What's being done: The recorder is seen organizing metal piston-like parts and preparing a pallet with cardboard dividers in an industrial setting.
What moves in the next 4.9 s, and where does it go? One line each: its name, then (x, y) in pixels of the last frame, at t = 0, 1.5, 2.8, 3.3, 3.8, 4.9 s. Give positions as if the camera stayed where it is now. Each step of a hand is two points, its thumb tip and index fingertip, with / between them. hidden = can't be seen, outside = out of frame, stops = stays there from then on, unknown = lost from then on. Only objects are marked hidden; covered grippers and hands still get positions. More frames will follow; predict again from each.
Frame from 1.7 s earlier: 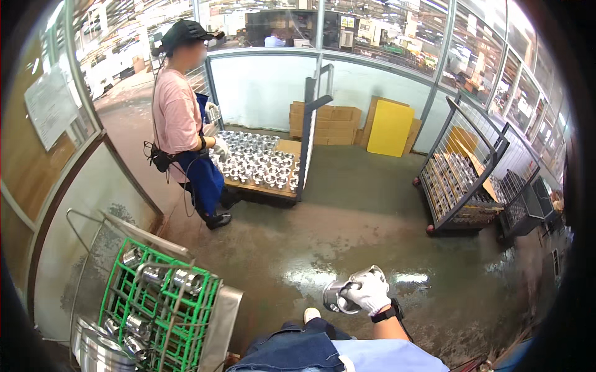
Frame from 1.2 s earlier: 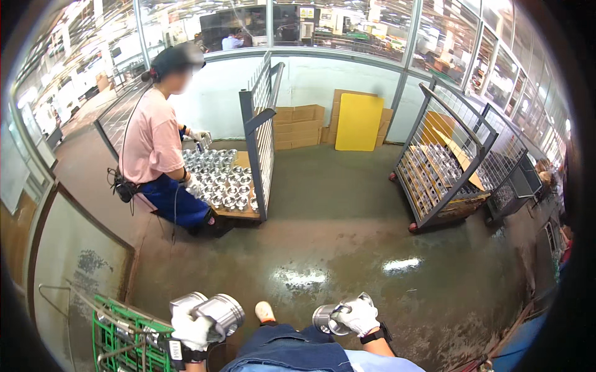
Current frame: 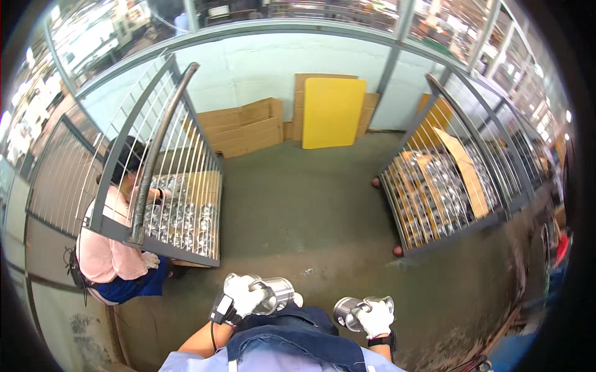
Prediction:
pair of silver metal pistons: (361, 312) (281, 96) (154, 146) (154, 144) (163, 178) (195, 200)
pair of silver metal pistons: (265, 293) (242, 107) (177, 121) (178, 159) (198, 189) (208, 200)
left hand: (266, 294)/(257, 288) (245, 107)/(241, 114) (179, 121)/(183, 131) (180, 157)/(182, 161) (198, 185)/(202, 187) (199, 177)/(203, 182)
right hand: (360, 310)/(362, 309) (282, 92)/(284, 95) (153, 143)/(154, 147) (152, 145)/(150, 149) (166, 175)/(165, 176) (187, 174)/(187, 182)

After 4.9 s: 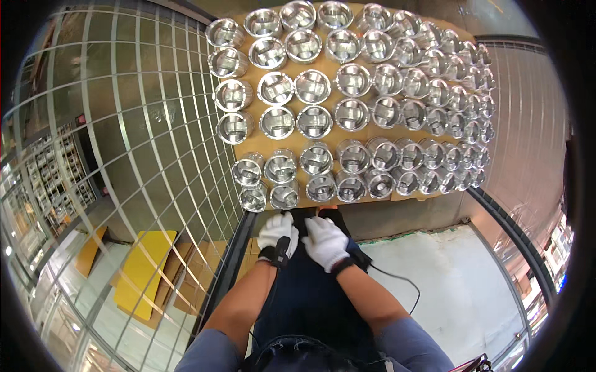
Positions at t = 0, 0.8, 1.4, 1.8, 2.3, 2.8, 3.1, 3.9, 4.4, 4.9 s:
yellow divider sheet: (144, 272) (144, 272) (144, 272) (144, 272) (144, 272) (144, 272) (144, 256) (143, 247) (123, 228) (104, 176)
left hand: (288, 228)/(281, 217) (251, 273)/(264, 265) (245, 273)/(256, 265) (234, 304)/(227, 295) (222, 317)/(223, 310) (148, 310)/(162, 308) (149, 299)/(160, 295) (157, 287)/(160, 282) (115, 297)/(122, 297) (66, 268)/(71, 266)
right hand: (308, 237)/(309, 220) (396, 289)/(400, 279) (400, 278)/(403, 267) (388, 254)/(391, 242) (371, 230)/(370, 218) (293, 238)/(298, 230) (208, 252)/(213, 247) (100, 282)/(102, 258) (90, 254)/(102, 253) (65, 201)/(69, 202)

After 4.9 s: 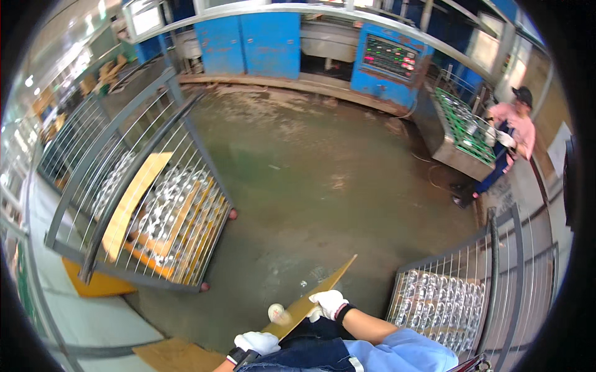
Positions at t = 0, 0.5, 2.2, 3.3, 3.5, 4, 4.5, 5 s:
yellow divider sheet: (307, 300) (337, 231) (491, 235) (471, 319) (464, 319) stops
left hand: (274, 347)/(268, 346) (287, 221)/(303, 228) (511, 191)/(509, 198) (486, 278)/(486, 281) (479, 262)/(474, 261) (484, 256)/(481, 260) (461, 241)/(455, 255) (398, 237)/(392, 254)
right hand: (308, 297)/(306, 300) (357, 246)/(352, 243) (450, 263)/(445, 261) (445, 305)/(439, 301) (448, 296)/(443, 295) (439, 243)/(435, 243) (410, 196)/(407, 193) (353, 192)/(355, 189)

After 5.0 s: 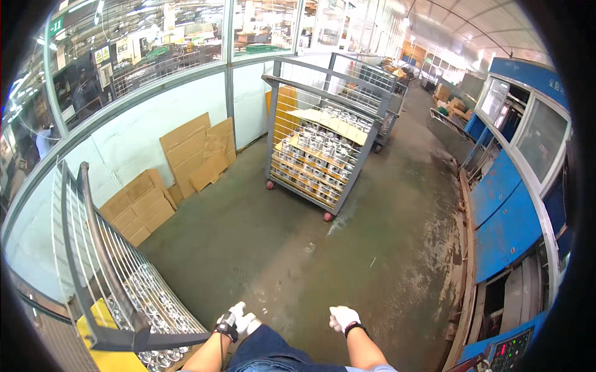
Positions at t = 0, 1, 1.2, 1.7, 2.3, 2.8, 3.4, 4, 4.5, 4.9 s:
orange divider sheet: (281, 112) (281, 112) (281, 112) (281, 112) (281, 112) (285, 108) (290, 107) (281, 124) (240, 154) (198, 190)
left hand: (254, 317)/(242, 307) (211, 173)/(200, 179) (197, 149)/(189, 152) (195, 97)/(193, 98) (210, 78)/(205, 82) (211, 78)/(205, 81) (211, 80)/(205, 82) (211, 93)/(204, 95) (202, 132)/(200, 145) (203, 147)/(208, 160)
right hand: (331, 310)/(333, 314) (271, 174)/(274, 183) (243, 136)/(253, 140) (255, 117)/(270, 118) (268, 105)/(276, 103) (268, 105)/(272, 101) (276, 106)/(278, 106) (265, 126)/(268, 128) (239, 138)/(241, 139) (217, 138)/(219, 141)

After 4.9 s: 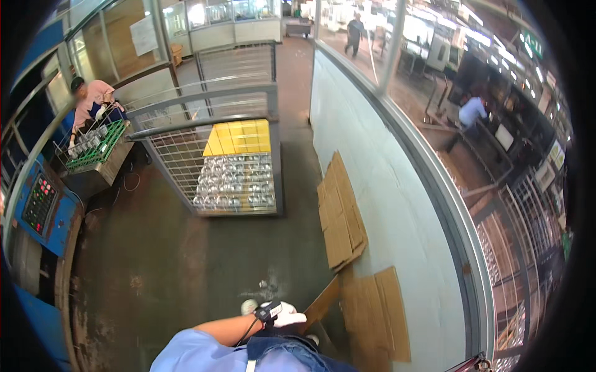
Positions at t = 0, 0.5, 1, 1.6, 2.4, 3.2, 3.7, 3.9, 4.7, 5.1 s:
orange divider sheet: (321, 302) (250, 258) (158, 222) (135, 191) (153, 136) (230, 166) (243, 184) stops
left hand: (305, 321)/(293, 318) (229, 259)/(237, 274) (147, 223)/(154, 222) (104, 174)/(108, 175) (125, 115)/(132, 115) (205, 131)/(207, 135) (202, 168)/(203, 167) (192, 172)/(193, 174) (164, 160)/(169, 160) (148, 204)/(158, 205)
right hand: (355, 356)/(350, 357) (274, 289)/(266, 289) (143, 212)/(141, 221) (166, 215)/(176, 225) (166, 176)/(167, 180) (201, 193)/(200, 198) (188, 190)/(189, 203) (185, 187)/(186, 197) (128, 217)/(128, 222) (128, 244)/(130, 255)

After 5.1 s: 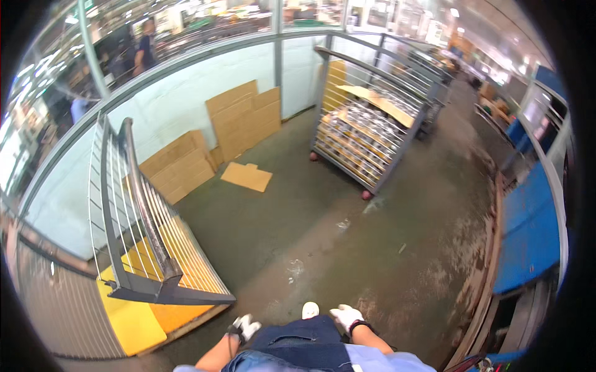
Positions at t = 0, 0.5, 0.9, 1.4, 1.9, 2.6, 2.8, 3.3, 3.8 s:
flattened brown cardboard piece: (177, 175) (177, 175) (177, 175) (177, 175) (177, 175) (177, 175) (177, 175) (185, 195) (175, 192)
flattened brown cardboard piece with flaps: (168, 156) (168, 156) (168, 156) (168, 156) (168, 156) (168, 156) (160, 165) (161, 166) (155, 162)
left hand: (260, 325)/(251, 321) (279, 253)/(266, 250) (273, 194)/(262, 196) (243, 184)/(232, 195) (219, 208)/(214, 220) (227, 184)/(230, 199) (210, 166)/(213, 182) (217, 171)/(211, 185) (200, 182)/(199, 187)
right hand: (332, 317)/(340, 310) (359, 255)/(363, 254) (362, 225)/(368, 225) (307, 151)/(310, 149) (237, 146)/(236, 141) (196, 156)/(192, 153) (199, 157)/(200, 154) (196, 158)/(200, 160) (188, 154)/(192, 156)

